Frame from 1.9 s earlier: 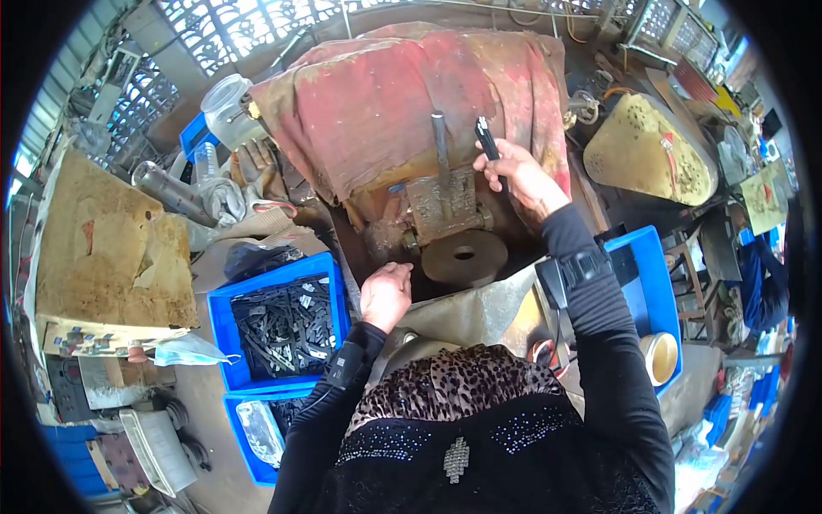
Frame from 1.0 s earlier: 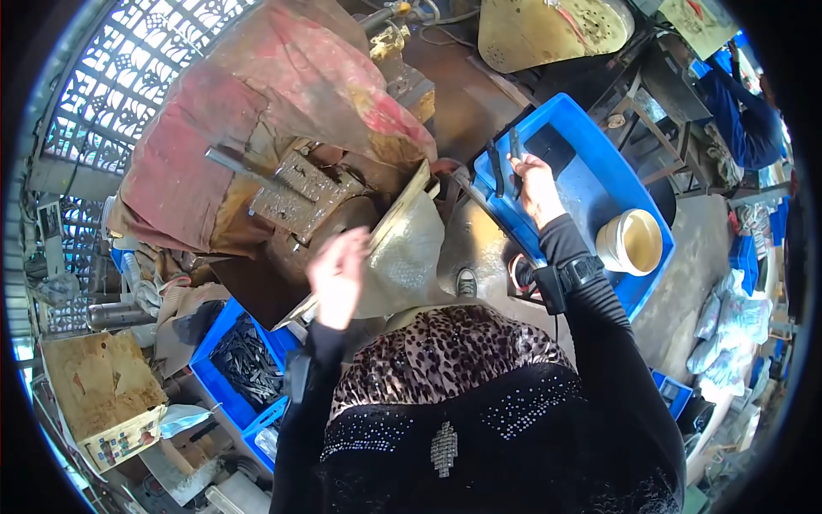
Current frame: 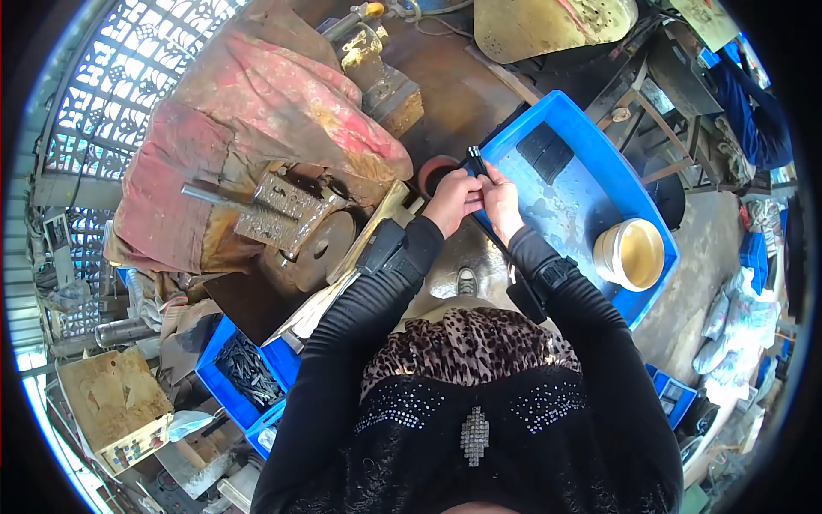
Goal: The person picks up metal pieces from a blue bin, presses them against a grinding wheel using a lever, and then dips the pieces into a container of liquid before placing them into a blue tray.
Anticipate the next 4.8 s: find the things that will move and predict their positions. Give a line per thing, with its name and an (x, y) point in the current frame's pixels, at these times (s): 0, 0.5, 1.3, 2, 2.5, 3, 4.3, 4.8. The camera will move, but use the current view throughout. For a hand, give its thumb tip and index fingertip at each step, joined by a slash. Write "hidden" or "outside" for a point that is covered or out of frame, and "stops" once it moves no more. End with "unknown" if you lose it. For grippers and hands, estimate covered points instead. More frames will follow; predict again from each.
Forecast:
bundle of dark flat metal strips: (478, 168) (482, 177) (507, 166) (512, 168) (516, 180) (520, 183) stops
left hand: (478, 180)/(481, 172) (490, 169)/(494, 171) (499, 173)/(508, 160) (503, 177)/(509, 161) (509, 183)/(516, 172) (514, 189)/(516, 177) (504, 187)/(503, 183) (503, 186)/(500, 185)
right hand: (479, 178)/(476, 161) (494, 194)/(491, 173) (513, 185)/(508, 170) (521, 176)/(525, 152) (522, 183)/(519, 168) (528, 185)/(523, 174) (534, 195)/(530, 172) (537, 188)/(531, 183)

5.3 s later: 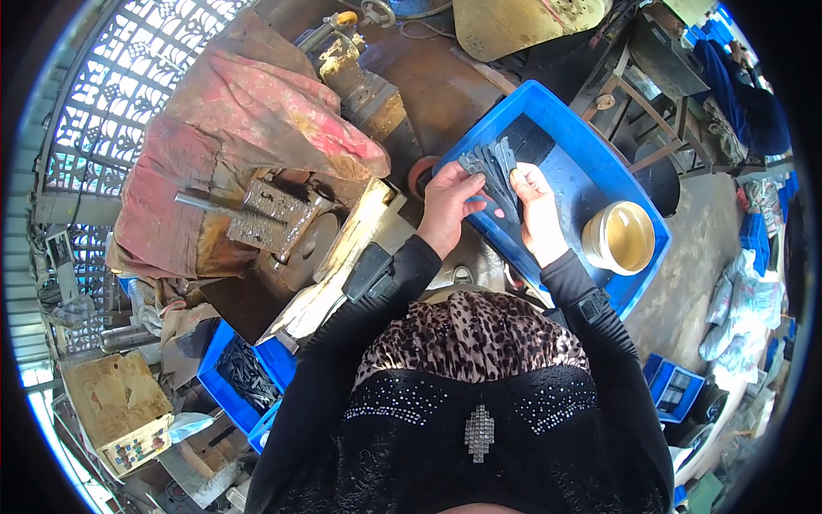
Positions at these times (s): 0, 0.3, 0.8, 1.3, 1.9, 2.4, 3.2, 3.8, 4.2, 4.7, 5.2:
bundle of dark flat metal strips: (496, 177) (497, 181) (493, 183) (492, 186) (491, 188) (500, 195) (525, 195) (538, 204) (634, 250) (628, 205) (580, 183)
left hand: (480, 177)/(480, 170) (481, 177)/(479, 166) (476, 179)/(473, 168) (476, 176)/(475, 161) (480, 179)/(477, 175) (477, 186)/(476, 185) (505, 200)/(513, 202) (527, 199)/(533, 200) (489, 192)/(491, 187) (445, 188)/(450, 180) (376, 212)/(381, 200)
right hand: (515, 173)/(508, 169) (513, 172)/(504, 170) (504, 179)/(500, 175) (500, 181)/(494, 166) (497, 188)/(487, 174) (515, 207)/(508, 190) (533, 213)/(535, 197) (546, 225)/(555, 203) (636, 250)/(641, 251) (628, 219)/(624, 225) (568, 182)/(569, 192)

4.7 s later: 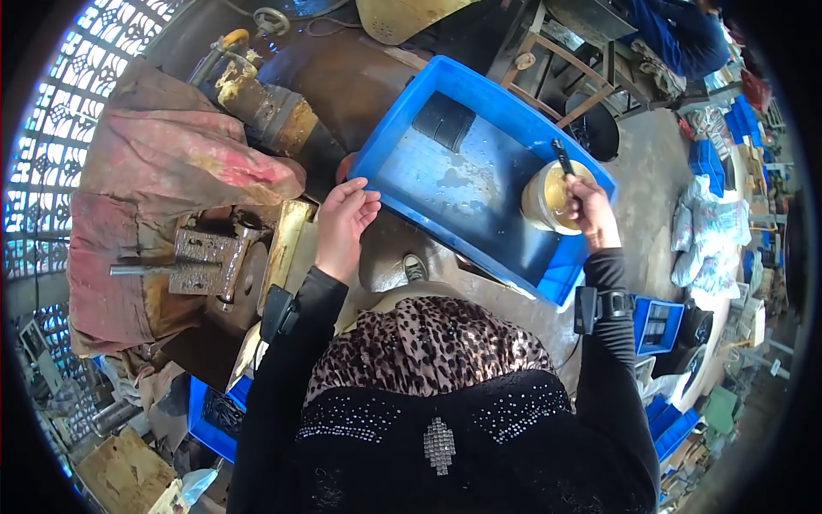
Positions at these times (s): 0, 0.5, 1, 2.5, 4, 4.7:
bundle of dark flat metal strips: (565, 164) (511, 149) (465, 136) (474, 141) hidden hidden
hinged metal clamp plate with lever handle: (181, 267) (181, 267) (181, 267) (181, 267) (191, 253) (191, 280)
left hand: (360, 193)/(365, 183) (294, 239)/(296, 225) (232, 306)/(230, 299) (248, 297)/(246, 288) (245, 428)/(239, 423) (201, 370)/(186, 363)
right hand: (567, 179)/(563, 186) (499, 150)/(501, 160) (463, 140)/(474, 147) (463, 153)/(491, 137) (120, 224)/(135, 181) (149, 243)/(152, 236)

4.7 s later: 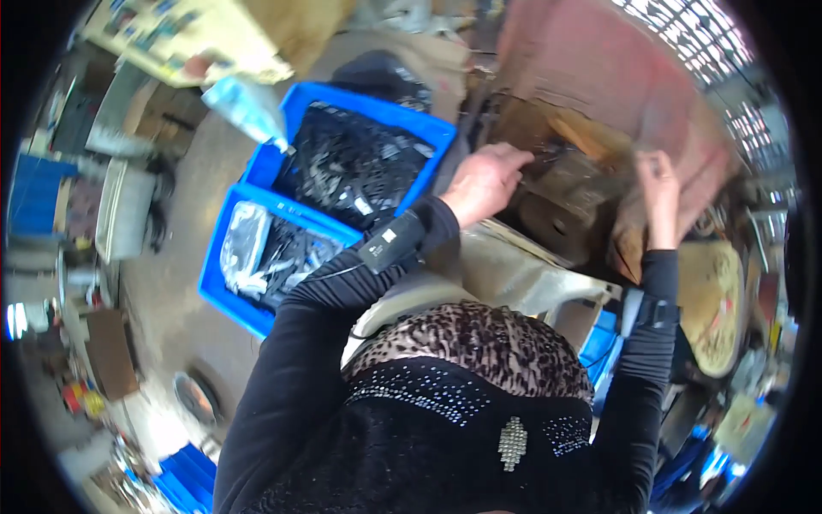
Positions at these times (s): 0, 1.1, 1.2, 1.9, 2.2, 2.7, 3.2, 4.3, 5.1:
hinged metal clamp plate with lever handle: (593, 184) (559, 258) (559, 258) (559, 258) (559, 258) (562, 258) (561, 256) (590, 209) (592, 168)
flat metal strip: hidden (575, 228) (596, 222) (576, 286) (593, 268) (559, 321) (548, 317) (620, 220) (654, 100)
flat metal strip: hidden hidden hidden hidden hidden (545, 161) (550, 202) hidden hidden
left hand: (517, 179)/(530, 164) (545, 215)/(539, 215) (571, 243)/(566, 241) (355, 184)/(350, 183) (349, 182)/(336, 173) (522, 168)/(538, 157) (526, 188)/(548, 194) (482, 163)/(497, 154) (291, 226)/(293, 217)
right hand: (638, 159)/(638, 160) (588, 257)/(598, 238) (594, 232)/(598, 214) (564, 282)/(558, 282) (582, 273)/(567, 271) (543, 326)/(548, 308) (537, 325)/(544, 310) (610, 219)/(616, 205) (644, 100)/(644, 95)

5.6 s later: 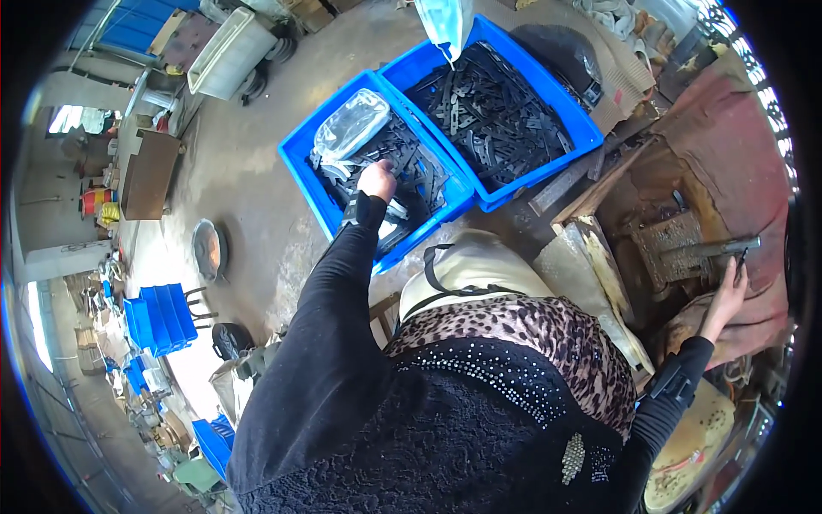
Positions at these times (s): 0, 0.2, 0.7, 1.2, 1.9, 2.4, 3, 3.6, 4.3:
flat metal strip: (741, 265) (742, 265) (746, 271) (750, 261) (750, 276) (762, 234) (763, 252) (762, 254) (764, 247)
left hand: (388, 170)/(391, 166) (399, 166)/(399, 162) (391, 172)/(387, 171) (371, 149)/(365, 136) (483, 149)/(504, 120) (491, 164)/(495, 155) (506, 131)/(502, 130) (512, 111)/(508, 103) (498, 121)/(501, 112)
right hand: (734, 262)/(742, 263) (735, 262)/(742, 264) (739, 266)/(744, 266) (750, 270)/(740, 256) (759, 282)/(744, 257) (755, 231)/(760, 231) (756, 248)/(759, 244) (753, 250)/(756, 246) (756, 244)/(759, 240)

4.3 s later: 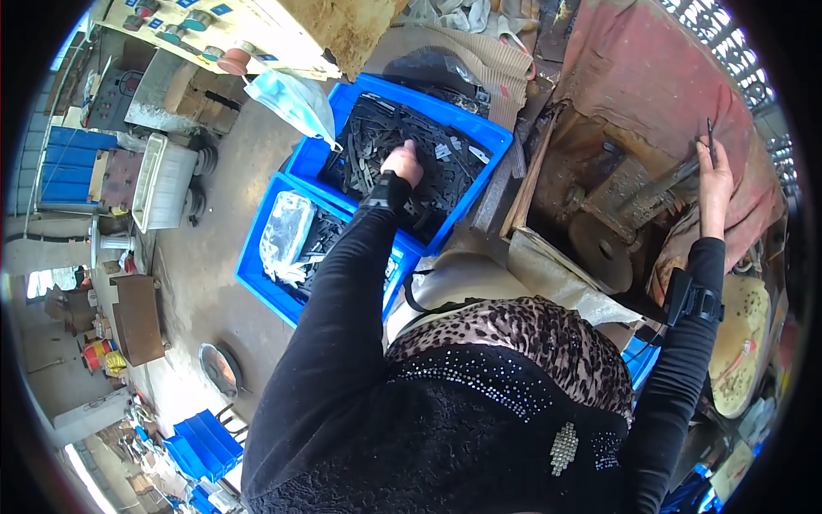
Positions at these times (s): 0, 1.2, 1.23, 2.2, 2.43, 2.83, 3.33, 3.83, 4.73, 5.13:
hinged metal clamp plate with lever handle: (642, 199) (645, 192) (640, 190) (643, 189) (643, 189) (643, 185) (640, 184) (641, 184) (641, 189) (623, 235)
flat metal strip: (712, 141) (708, 131) (700, 126) (699, 127) (698, 127) (693, 127) (682, 122) (685, 120) (682, 132) (642, 282)
flat metal strip: hidden (401, 153) (400, 152) (592, 178) (591, 177) (585, 172) (574, 173) (577, 170) (579, 169) (594, 152)
left hand: (414, 158)/(413, 148) (402, 163)/(403, 147) (408, 161)/(409, 144) (559, 205)/(580, 190) (560, 205)/(576, 187) (553, 203)/(574, 183) (544, 197)/(565, 182) (548, 195)/(567, 183) (549, 188)/(568, 180) (570, 170)/(584, 167)
right hand: (702, 145)/(704, 138) (700, 136)/(700, 127) (698, 135)/(699, 127) (691, 132)/(691, 126) (689, 131)/(689, 125) (686, 130)/(686, 124) (677, 129)/(679, 127) (678, 130)/(680, 130) (679, 136)/(682, 134) (635, 278)/(641, 271)

